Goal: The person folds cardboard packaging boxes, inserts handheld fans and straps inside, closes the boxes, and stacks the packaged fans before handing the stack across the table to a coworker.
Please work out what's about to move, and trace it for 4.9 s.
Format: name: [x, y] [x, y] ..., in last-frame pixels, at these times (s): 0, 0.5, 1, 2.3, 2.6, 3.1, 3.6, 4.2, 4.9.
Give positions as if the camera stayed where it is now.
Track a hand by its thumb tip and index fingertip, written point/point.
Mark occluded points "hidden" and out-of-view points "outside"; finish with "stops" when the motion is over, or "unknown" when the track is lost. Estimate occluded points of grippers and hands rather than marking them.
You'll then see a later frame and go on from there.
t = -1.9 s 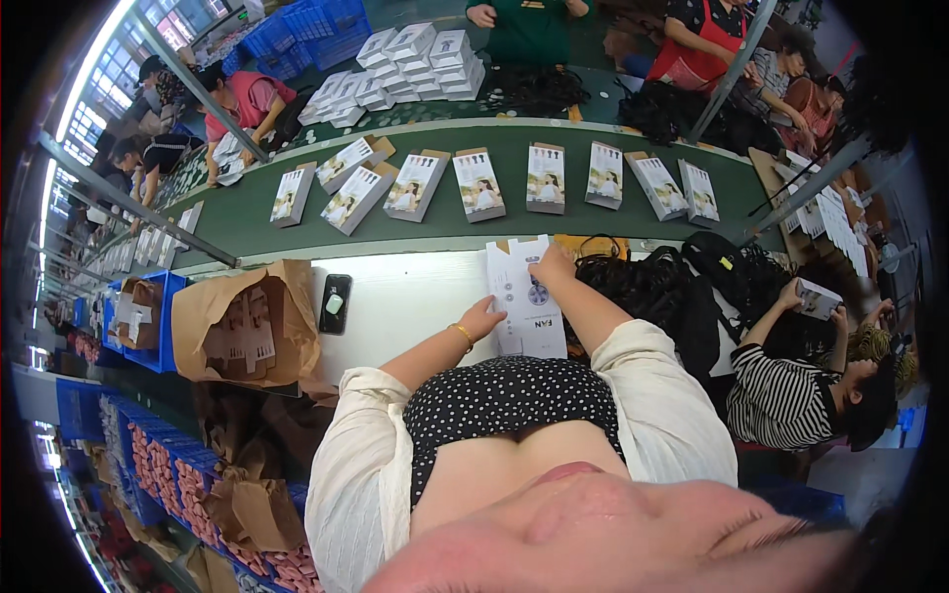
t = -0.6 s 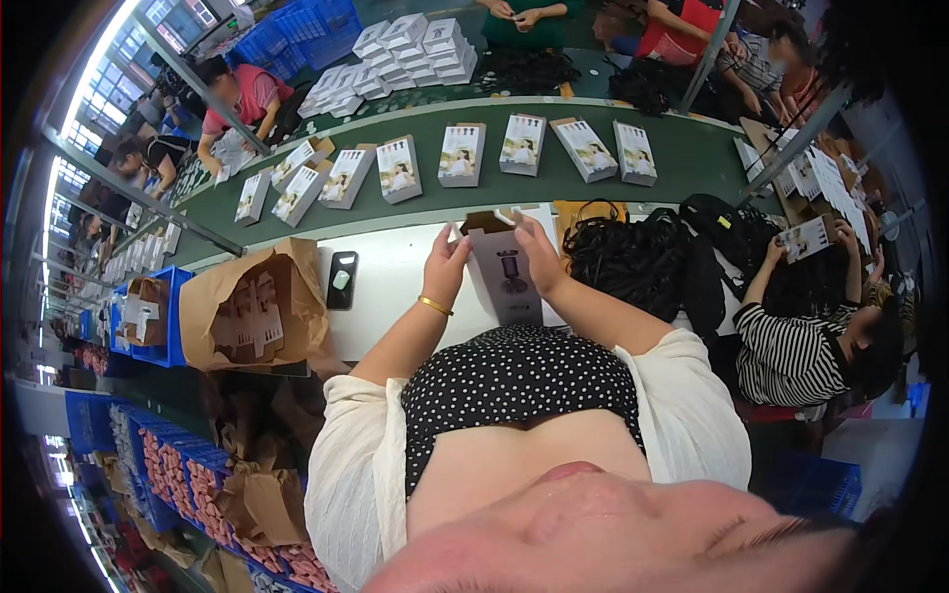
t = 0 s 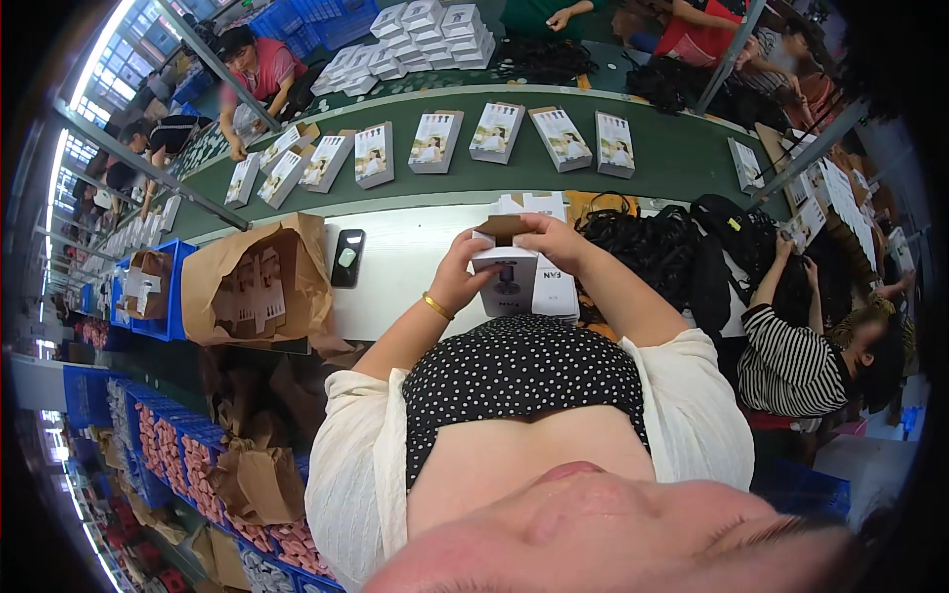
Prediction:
white cardboard fan box: [506, 271] [497, 281] [395, 271] [377, 265] stops
white cardboard fan box: [552, 267] [552, 267] [552, 267] [501, 265] [503, 268] [499, 277] [480, 270] [415, 276] [412, 260]
white cardboard fan box: hidden hidden hidden [542, 268] [542, 268] [542, 268] [542, 268] [542, 268] [495, 267]
left hand: [495, 271]/[488, 244] [489, 286]/[474, 263] [375, 304]/[380, 307] [466, 237]/[457, 221] [496, 263]/[478, 232] [489, 277]/[476, 255] [454, 277]/[430, 270] [406, 319]/[417, 322] [452, 236]/[450, 235]
right hand: [517, 236]/[504, 221] [497, 257]/[484, 233] [542, 241]/[563, 204] [515, 230]/[511, 210] [512, 219]/[505, 202] [508, 256]/[488, 240] [495, 224]/[495, 203] [538, 243]/[563, 199] [508, 253]/[505, 234]

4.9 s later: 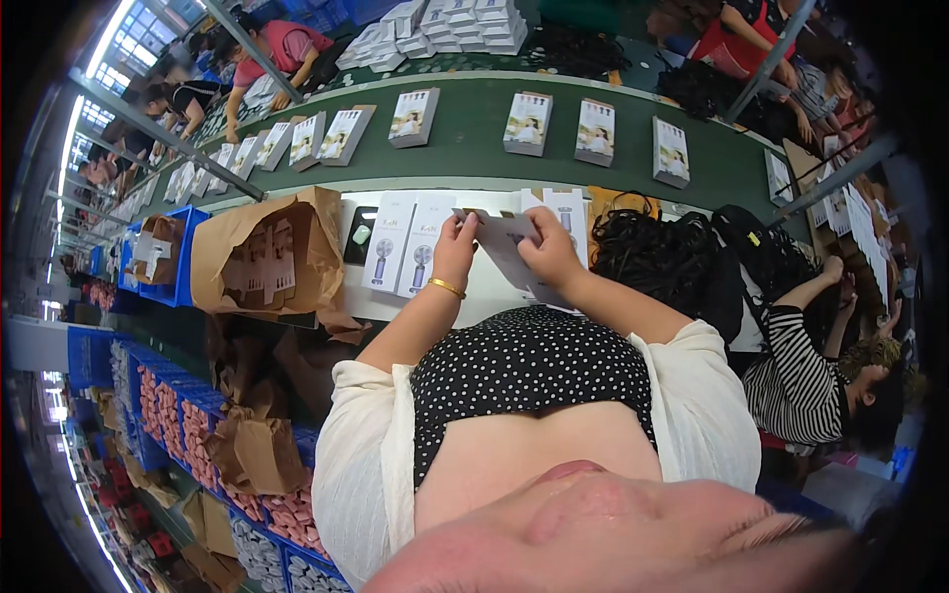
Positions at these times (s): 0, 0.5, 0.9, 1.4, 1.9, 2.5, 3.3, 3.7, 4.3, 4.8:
white cardboard fan box: [512, 254] [521, 250] [524, 258] [516, 262] [479, 238] [475, 250] stops
white cardboard fan box: [565, 222] [565, 222] [565, 222] [565, 222] [565, 222] [565, 222] [548, 221] [579, 241] [558, 253] [491, 262]
left hand: [470, 219]/[468, 217] [479, 226]/[471, 203] [508, 255]/[497, 227] [508, 270]/[493, 248] [446, 260]/[429, 265] [466, 299]/[473, 307] [496, 209]/[497, 210] [515, 219]/[514, 196] [513, 259]/[509, 232] [486, 275]/[468, 252]
right hand: [525, 240]/[524, 221] [531, 214]/[532, 194] [533, 211]/[523, 194] [523, 252]/[507, 234] [558, 191]/[555, 183] [563, 234]/[590, 196] [547, 239]/[545, 219] [567, 210]/[569, 193] [542, 240]/[523, 215] [499, 238]/[486, 212]

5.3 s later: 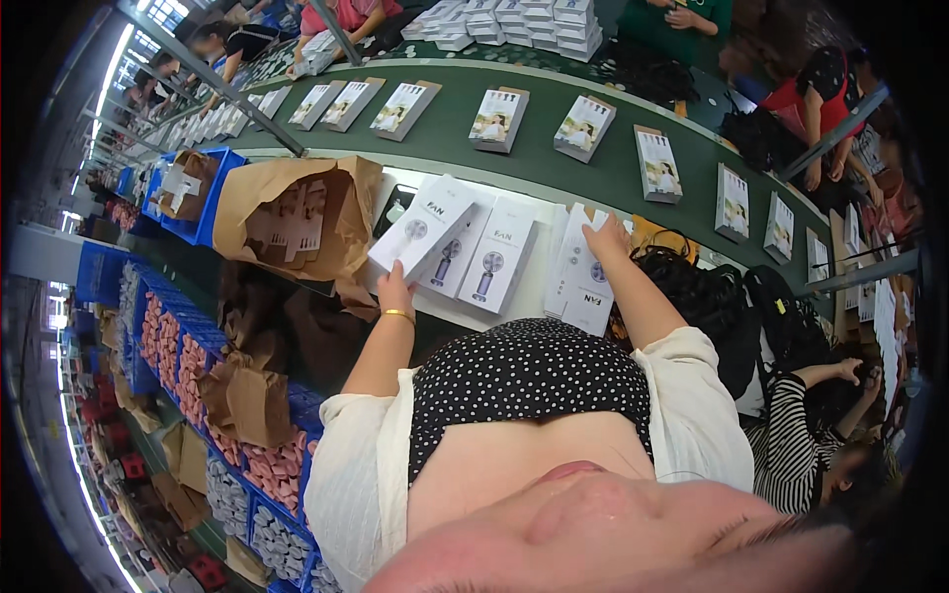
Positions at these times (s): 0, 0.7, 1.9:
white cardboard fan box: [423, 228] [444, 208] [474, 231]
white cardboard fan box: [584, 271] [612, 268] [617, 274]
left hand: [395, 260]/[398, 265] [415, 238]/[408, 238] [599, 273]/[603, 231]
right hand: [582, 228]/[612, 211] [628, 238]/[665, 216] [641, 251]/[651, 223]

